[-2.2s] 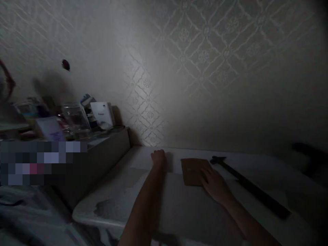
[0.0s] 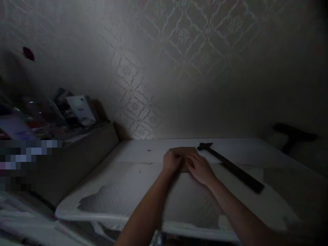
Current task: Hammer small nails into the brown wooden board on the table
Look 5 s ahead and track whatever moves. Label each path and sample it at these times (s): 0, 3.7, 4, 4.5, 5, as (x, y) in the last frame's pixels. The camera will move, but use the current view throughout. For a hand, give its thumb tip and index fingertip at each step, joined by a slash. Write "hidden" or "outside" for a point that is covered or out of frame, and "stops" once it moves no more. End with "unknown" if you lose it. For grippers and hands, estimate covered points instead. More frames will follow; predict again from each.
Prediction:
black hammer: (228, 164) (210, 159) stops
right hand: (187, 163)/(186, 157) (205, 160)/(201, 153) stops

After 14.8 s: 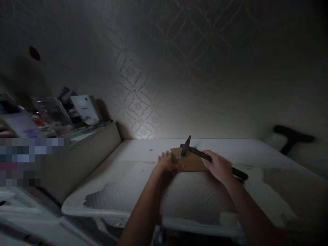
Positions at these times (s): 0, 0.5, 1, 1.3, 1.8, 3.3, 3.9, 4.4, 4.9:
black hammer: (211, 159) (211, 159) (211, 159) (214, 159) (231, 165) (232, 166) stops
small metal nail: (152, 150) (152, 150) (152, 150) (152, 150) (152, 150) hidden hidden hidden (173, 150)
left hand: (184, 168)/(172, 153) (184, 168)/(172, 153) (184, 168)/(172, 153) (184, 168)/(173, 154) (185, 171)/(174, 154) (161, 151)/(155, 151) (153, 155)/(155, 154) (157, 153)/(157, 154) (178, 150)/(179, 150)
right hand: (205, 160)/(202, 153) (206, 160)/(202, 153) (205, 160)/(202, 153) (208, 158)/(205, 152) (222, 159)/(221, 158) (225, 162)/(224, 160) (225, 162)/(224, 160) (211, 156)/(208, 152) (196, 162)/(192, 160)

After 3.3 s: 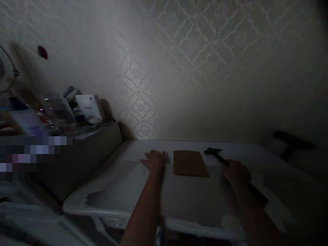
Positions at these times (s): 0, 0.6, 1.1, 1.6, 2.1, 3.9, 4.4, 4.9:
black hammer: (233, 169) (233, 170) (232, 171) (232, 171) (232, 171) (233, 172) (229, 166) (219, 161)
small metal nail: hidden hidden hidden (175, 151) (186, 158) (186, 160) stops
left hand: (163, 152)/(156, 153) (154, 156)/(156, 155) (158, 154)/(159, 155) (179, 152)/(180, 152) (186, 157)/(187, 160) (187, 162)/(187, 161) (186, 163)/(187, 159) (186, 166)/(186, 159)
right hand: (225, 166)/(225, 163) (226, 166)/(225, 164) (212, 159)/(209, 155) (197, 165)/(193, 162) (195, 166)/(191, 160) (223, 164)/(226, 161) (220, 161)/(219, 156) (211, 160)/(206, 153)

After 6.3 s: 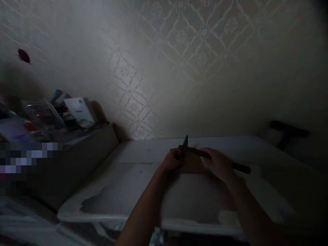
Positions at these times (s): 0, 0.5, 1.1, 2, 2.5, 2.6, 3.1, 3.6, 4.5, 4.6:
left hand: (183, 164)/(183, 157) (183, 164)/(183, 157) (183, 165)/(183, 157) (183, 165)/(183, 157) (183, 165)/(184, 156) (183, 165)/(183, 157) (181, 171)/(178, 155) (181, 171)/(173, 154) stops

